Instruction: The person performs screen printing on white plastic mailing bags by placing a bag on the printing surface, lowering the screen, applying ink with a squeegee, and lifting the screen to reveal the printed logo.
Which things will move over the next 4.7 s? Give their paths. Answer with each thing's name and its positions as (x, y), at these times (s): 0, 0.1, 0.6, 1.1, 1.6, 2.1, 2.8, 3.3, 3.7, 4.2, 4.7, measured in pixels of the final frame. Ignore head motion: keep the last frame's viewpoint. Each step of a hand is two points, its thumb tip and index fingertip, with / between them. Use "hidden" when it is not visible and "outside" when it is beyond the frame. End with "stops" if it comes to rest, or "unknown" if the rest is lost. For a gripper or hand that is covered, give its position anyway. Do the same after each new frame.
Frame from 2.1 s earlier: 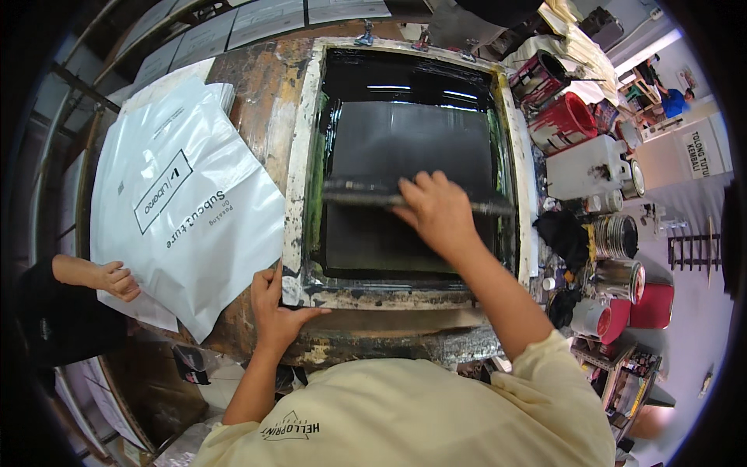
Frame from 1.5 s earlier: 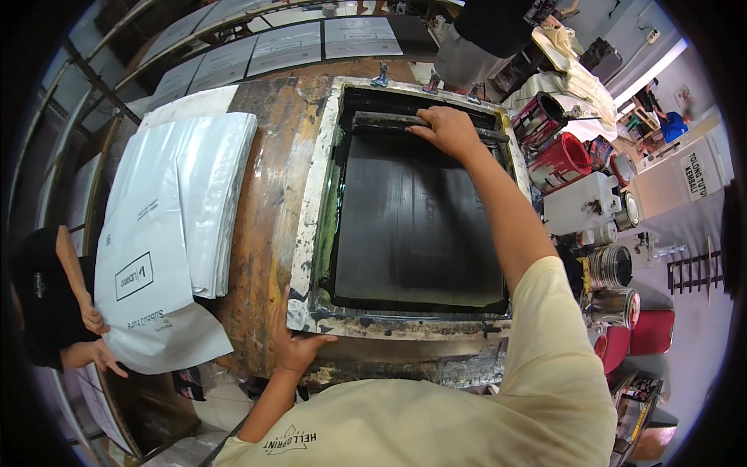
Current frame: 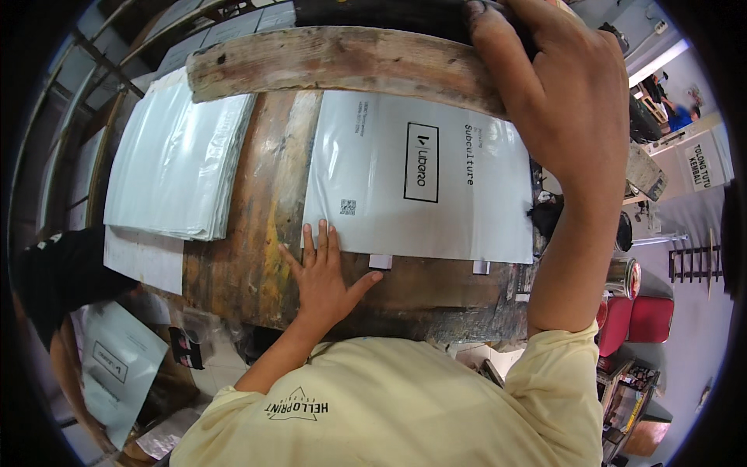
black ink-stained squeegee: (467, 16) (468, 11) (489, 5) (490, 27) (485, 27) (486, 30) (487, 22) (484, 25) (487, 18) (640, 93) (536, 154)
wooden screen printing frame: (444, 64) (444, 56) (455, 43) (455, 67) (451, 69) (450, 69) (455, 63) (431, 62) (425, 59) (469, 50) (488, 78)
white plastic mailing bag: (418, 177) (427, 169) (431, 179) (418, 185) (426, 190) (422, 192) (415, 169) (275, 164) (196, 174) (112, 253) (112, 253)
white plastic mailing bag: hidden hidden hidden hidden hidden hidden (355, 234) (355, 234) (355, 234) (421, 179) (426, 181)
left hand: (374, 274)/(330, 227) (378, 259)/(334, 215) (379, 221)/(347, 185) (320, 215)/(303, 201) (313, 216)/(308, 216) (315, 223)/(298, 206) (281, 150)/(269, 119) (144, 140)/(152, 121) (102, 174)/(101, 172) (465, 289)/(470, 225) (476, 297)/(483, 232)
right hand: (478, 7)/(519, 50) outside/(518, 37) (482, 4)/(502, 15) (476, 23)/(504, 25) (470, 24)/(501, 25) (470, 25)/(500, 27) (468, 19)/(501, 20) (484, 21)/(516, 27) (487, 15)/(518, 16) outside/(501, 20) outside/(524, 38)

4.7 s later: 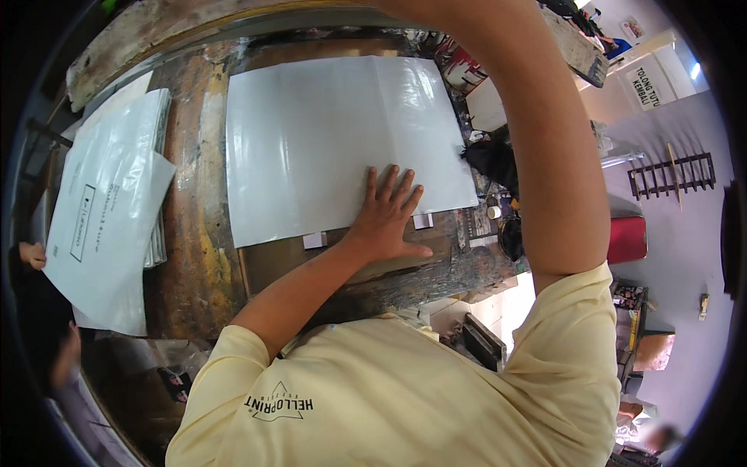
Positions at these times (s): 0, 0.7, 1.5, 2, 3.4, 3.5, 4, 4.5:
black ink-stained squeegee: (427, 76) (344, 177) (332, 91) (335, 55) outside outside outside outside
wooden screen printing frame: (338, 9) (325, 115) (329, 134) (327, 128) (277, 9) outside (281, 13) (290, 22)
white plastic mailing bag: (344, 147) hidden hidden hidden (322, 138) (321, 123) (232, 186) (116, 209)
left hand: (428, 254)/(418, 185) (243, 232)/(211, 199) (272, 283)/(231, 240) (279, 277)/(222, 238) (292, 199)/(253, 168) (275, 171)/(251, 144) (101, 237)/(90, 206) (36, 250)/(24, 242)
right hand: outside (328, 184)/(346, 149) (317, 106)/(322, 90) (316, 62)/(329, 51) outside outside outside outside

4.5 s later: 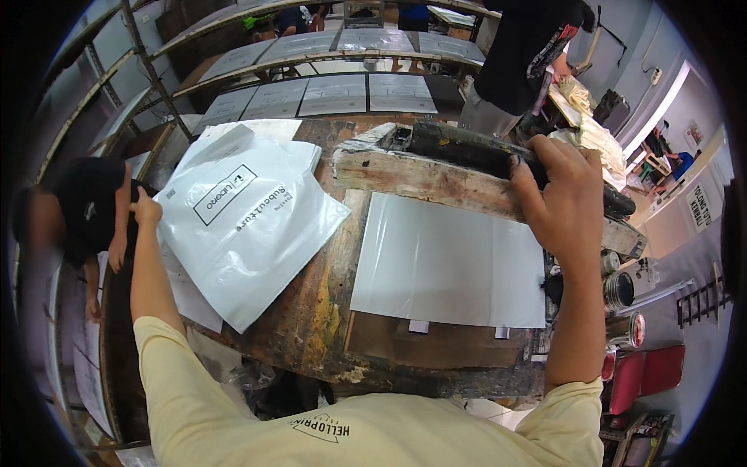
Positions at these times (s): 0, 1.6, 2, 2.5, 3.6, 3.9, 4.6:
black ink-stained squeegee: (523, 161) (474, 181) (474, 200) (470, 309) (511, 147) (516, 139) (510, 150)
wooden screen printing frame: (490, 181) (459, 243) (460, 244) (470, 246) (492, 178) (493, 170) (466, 175)
white plastic mailing bag: (247, 219) (199, 205) (199, 205) hidden hidden hidden hidden
white plastic mailing bag: (449, 259) (449, 259) (449, 259) (449, 259) (449, 259) (473, 251) (315, 243)
left hand: (151, 192)/(141, 176) (373, 345)/(350, 297) (379, 337)/(347, 292) (380, 315)/(354, 280) (414, 327)/(385, 292) (407, 261)/(412, 240) (200, 204)/(205, 196)
right hand: (530, 165)/(549, 162) (459, 184)/(469, 181) (459, 203)/(471, 198) (455, 314)/(472, 299) (517, 152)/(540, 146) (517, 142)/(536, 145) (526, 155)/(544, 144)

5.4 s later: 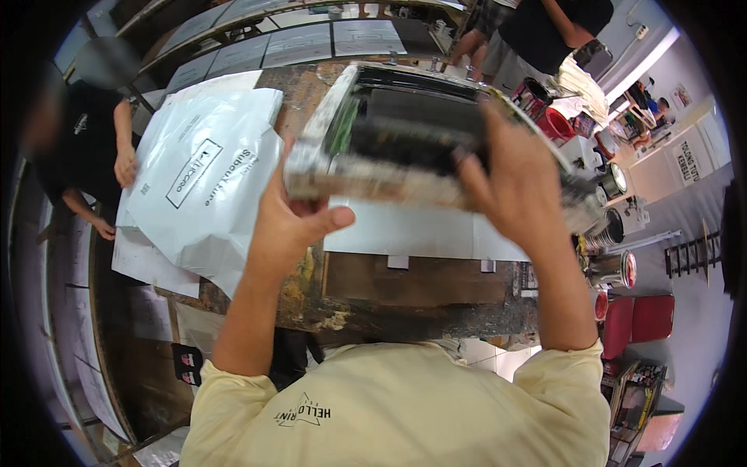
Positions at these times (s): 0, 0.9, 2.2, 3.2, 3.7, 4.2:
black ink-stained squeegee: (461, 152) (434, 148) (458, 226) (483, 95) (486, 95) (479, 85)
wooden screen printing frame: (430, 131) (422, 178) (435, 152) (445, 105) (448, 103) (434, 105)
white plastic mailing bag: (423, 231) hidden hidden (428, 197) (432, 191) (314, 198)
left hand: (345, 211)/(304, 141) (348, 291)/(315, 244) (355, 244)/(309, 206) (401, 239)/(370, 207) (347, 203)/(342, 181) (186, 188)/(183, 166)
right hand: (462, 158)/(480, 113) (423, 159)/(428, 144) (439, 238)/(454, 220) (476, 97)/(503, 98) (485, 93)/(512, 96) (490, 99)/(511, 89)

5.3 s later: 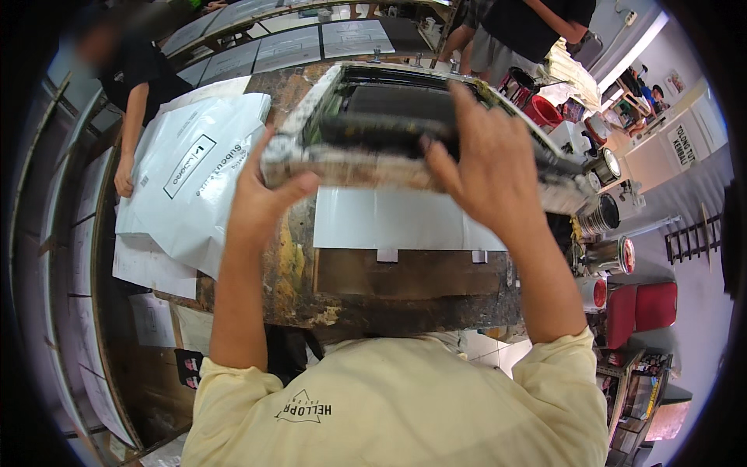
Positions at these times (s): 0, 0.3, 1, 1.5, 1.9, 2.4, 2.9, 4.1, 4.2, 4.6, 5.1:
black ink-stained squeegee: (446, 140) (429, 240) (415, 127) (417, 102) (427, 179) (450, 168) (455, 50) (455, 39) (455, 42) (451, 50) (442, 46)
wooden screen printing frame: (420, 126) (415, 164) (409, 170) (411, 163) (411, 160) (423, 137) (431, 82) (427, 73) (426, 73) (403, 79) (414, 82)
white plastic mailing bag: (409, 219) (409, 219) (409, 219) (409, 219) (409, 219) (409, 219) (409, 219) (371, 168) (343, 173) (234, 153) (219, 171)
left hand: (310, 179)/(279, 135) (337, 263)/(311, 229) (337, 288)/(308, 250) (346, 280)/(299, 237) (345, 268)/(301, 227) (318, 200)/(275, 166) (384, 274)/(339, 235) (241, 175)/(244, 159) (204, 170)/(208, 156) (135, 177)/(138, 167) (148, 172)/(137, 160)
right hand: (428, 148)/(449, 106) (417, 251)/(424, 233) (404, 140)/(412, 128) (404, 107)/(414, 101) (410, 185)/(424, 174) (435, 176)/(453, 159) (450, 48)/(472, 41) (452, 40)/(482, 43) (454, 40)/(483, 45) (465, 49)/(487, 41) (447, 42)/(468, 30)

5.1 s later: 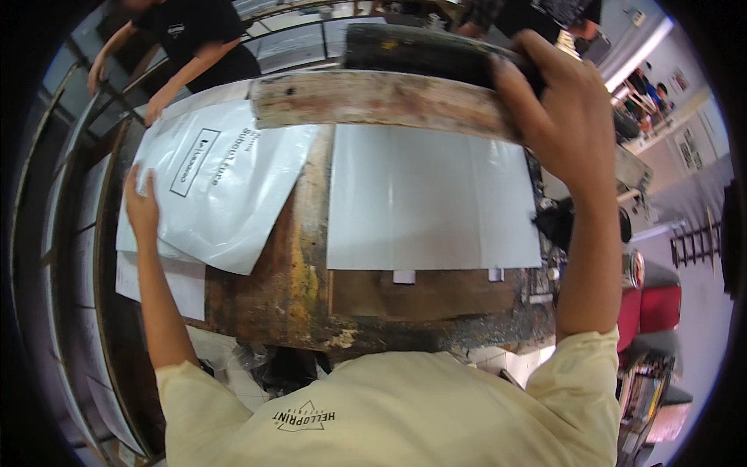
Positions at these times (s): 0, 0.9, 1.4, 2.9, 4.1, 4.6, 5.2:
black ink-stained squeegee: (490, 68) (432, 256) (430, 122) (491, 152) (500, 66) (493, 80) (452, 245)
wooden screen printing frame: (455, 105) (426, 185) (424, 180) (470, 164) (472, 103) (441, 105) (435, 176)
white plastic mailing bag: (219, 181) (196, 166) (196, 166) hidden hidden hidden hidden
white plastic mailing bag: (432, 201) (432, 201) (432, 201) (432, 201) (366, 207) (217, 184) (213, 191)
left hand: (143, 184)/(131, 170) (351, 299)/(317, 254) (351, 306)/(316, 256) (357, 238)/(300, 189) (229, 211)/(213, 181) (128, 194)/(114, 173) (361, 279)/(323, 233)
right hand: (500, 66)/(517, 52) (422, 269)/(427, 243) (416, 129)/(424, 120) (483, 162)/(506, 151) (515, 69)/(530, 65) (517, 87)/(526, 56) (440, 255)/(454, 240)

